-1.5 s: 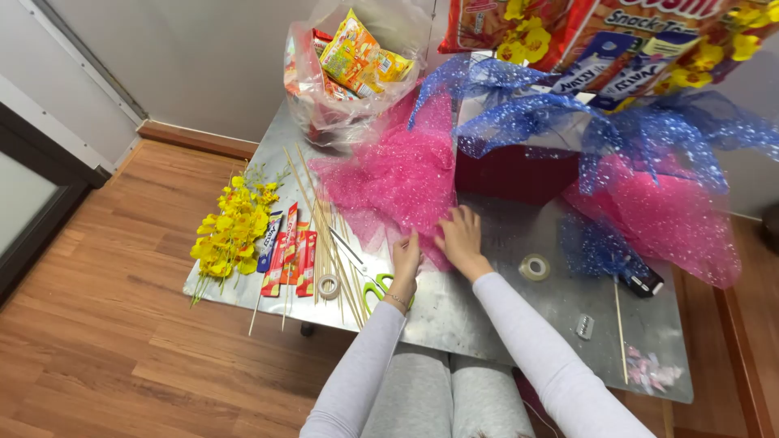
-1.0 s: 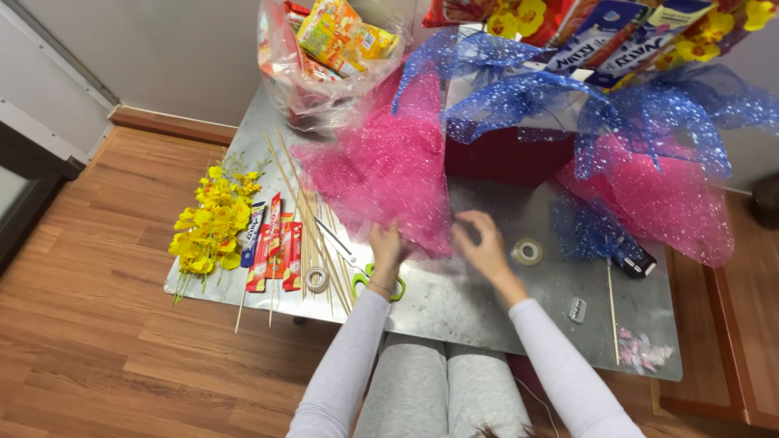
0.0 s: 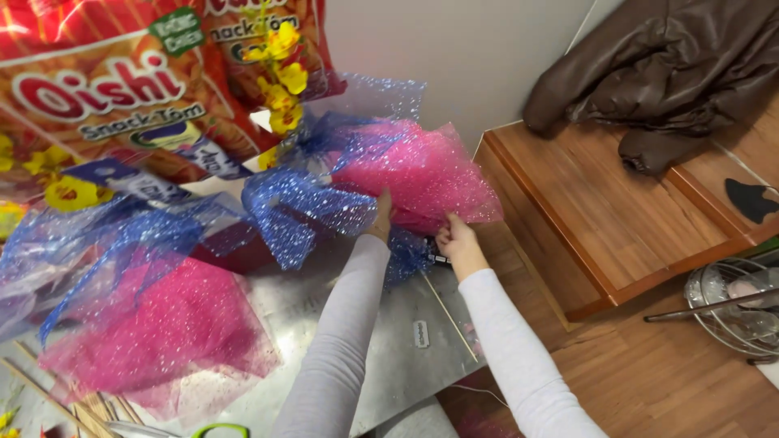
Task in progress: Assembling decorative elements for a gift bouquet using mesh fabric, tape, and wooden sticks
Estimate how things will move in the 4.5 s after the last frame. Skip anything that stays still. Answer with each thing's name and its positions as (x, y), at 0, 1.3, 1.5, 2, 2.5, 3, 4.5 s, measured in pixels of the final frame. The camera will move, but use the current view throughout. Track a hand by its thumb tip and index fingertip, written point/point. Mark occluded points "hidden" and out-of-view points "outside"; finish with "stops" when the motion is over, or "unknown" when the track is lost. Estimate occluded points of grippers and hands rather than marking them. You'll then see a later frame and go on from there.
pink glitter mesh piece: (420, 183) (355, 335) (358, 335) (353, 335) (353, 327) (350, 335) (347, 328)
left hand: (388, 177)/(389, 184) (332, 391)/(326, 382) (333, 393)/(332, 390) (341, 393)/(333, 392) (345, 394)/(339, 391) (351, 394)/(344, 393) (337, 392)/(332, 390)
right hand: (449, 208)/(451, 218) (361, 364)/(371, 350) (367, 372)/(379, 357) (357, 381)/(369, 361) (357, 380)/(370, 358) (356, 390)/(366, 371) (344, 394)/(353, 374)

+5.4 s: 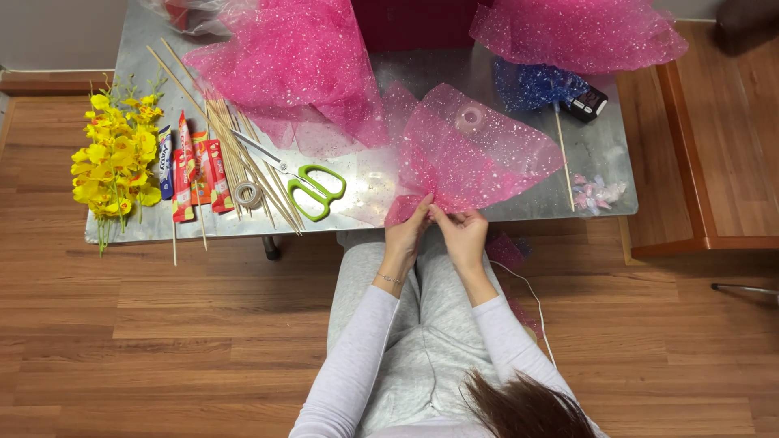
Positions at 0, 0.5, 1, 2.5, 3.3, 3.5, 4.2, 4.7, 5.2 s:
pink glitter mesh piece: (465, 156) (468, 149) (466, 150) (457, 138) (461, 136) (454, 133) (447, 142) (445, 143) (434, 140)
right hand: (432, 208)/(443, 202) (436, 206)/(442, 201) (437, 206)/(445, 199) (443, 196)/(449, 192) (441, 196)/(441, 194) (442, 194)/(443, 198) (434, 205)/(460, 187) (434, 203)/(456, 188) (441, 197)/(459, 187)

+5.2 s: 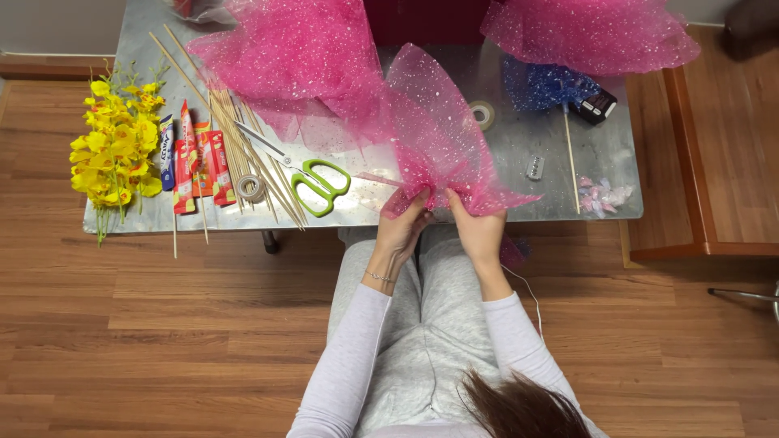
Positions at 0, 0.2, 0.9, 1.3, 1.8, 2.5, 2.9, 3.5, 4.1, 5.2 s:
right hand: (443, 194)/(462, 185) (439, 194)/(451, 191) (447, 202)/(451, 193) (449, 195)/(448, 190) (444, 195)/(457, 192) (444, 197)/(449, 195) (444, 194)/(455, 187) (438, 196)/(449, 189) (434, 200)/(448, 185) (448, 194)/(454, 184)

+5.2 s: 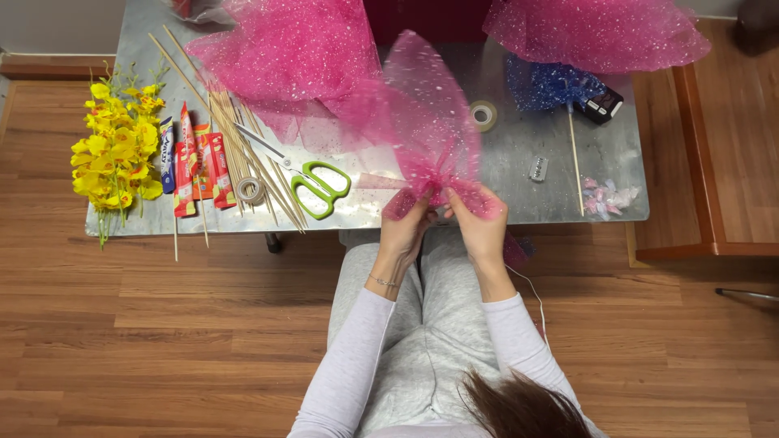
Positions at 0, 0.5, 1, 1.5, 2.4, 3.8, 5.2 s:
left hand: (432, 191)/(424, 192) (433, 192)/(424, 191) (433, 190)/(425, 186) (435, 182)/(425, 177) (433, 188)/(423, 185) (426, 190)/(416, 183) (428, 192)/(437, 193)
right hand: (448, 191)/(454, 181) (439, 195)/(450, 185) (437, 194)/(451, 181) (444, 189)/(444, 184) (437, 190)/(444, 181) (423, 193)/(437, 183) (434, 198)/(439, 190)

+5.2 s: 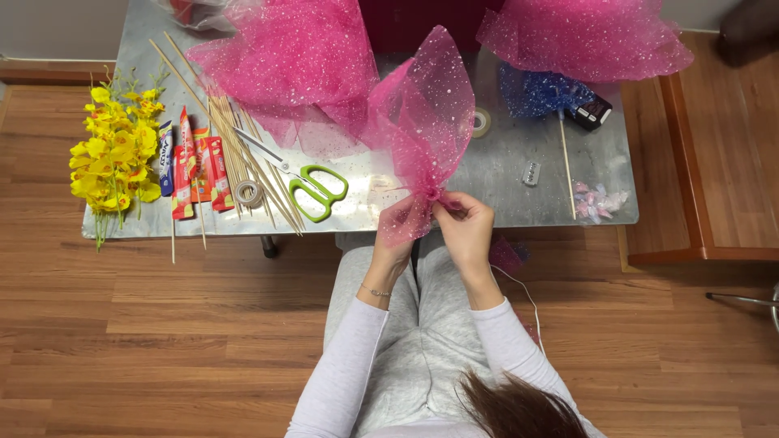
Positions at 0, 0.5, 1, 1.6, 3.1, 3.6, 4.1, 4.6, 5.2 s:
pink glitter mesh piece: (424, 129) (421, 130) (420, 130) (426, 136) (423, 158) (411, 143) (412, 143) (411, 142) (435, 182)
left hand: (423, 198)/(431, 199) (421, 201)/(428, 198) (419, 202)/(426, 197) (427, 209)/(433, 198) (413, 215)/(418, 220) (407, 207)/(416, 206) (403, 206)/(409, 206) (406, 205)/(408, 208) (415, 235)/(421, 238)
right hand: (429, 204)/(434, 196) (428, 206)/(428, 202) (449, 195)/(451, 190) (450, 192)/(455, 184) (459, 146)/(457, 138) (429, 203)/(439, 199) (443, 202)/(447, 197) (451, 210)/(450, 211) (436, 138)/(426, 99)

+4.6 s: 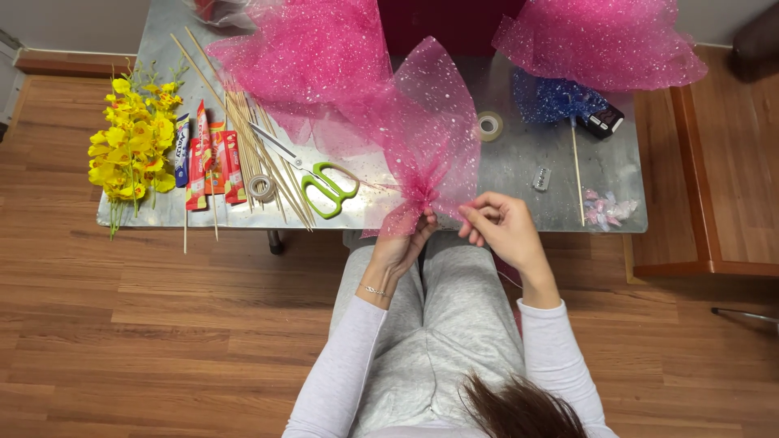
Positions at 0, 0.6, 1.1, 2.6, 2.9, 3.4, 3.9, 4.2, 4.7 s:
pink glitter mesh piece: (426, 139) (448, 180) (391, 174) (226, 183) (224, 183) (212, 102) (319, 83) (344, 90) (313, 99)
long wooden stick: hidden hidden hidden (273, 143) (271, 137) (397, 222) (456, 257) (441, 257) (497, 195)
left hand: (418, 202)/(421, 205) (426, 232)/(432, 235) (372, 229)/(381, 229) (262, 223)/(268, 219) (260, 222)/(266, 218) (261, 158)/(266, 152) (374, 140)/(373, 138) (403, 157)/(406, 153) (377, 155)/(377, 143)
right hand: (463, 209)/(463, 210) (452, 136)/(444, 96) (392, 77)/(385, 66) (274, 140)/(277, 135) (265, 134)/(269, 133) (341, 171)/(336, 185) (400, 138)/(394, 128) (398, 105)/(396, 89) (468, 30)/(449, 28)

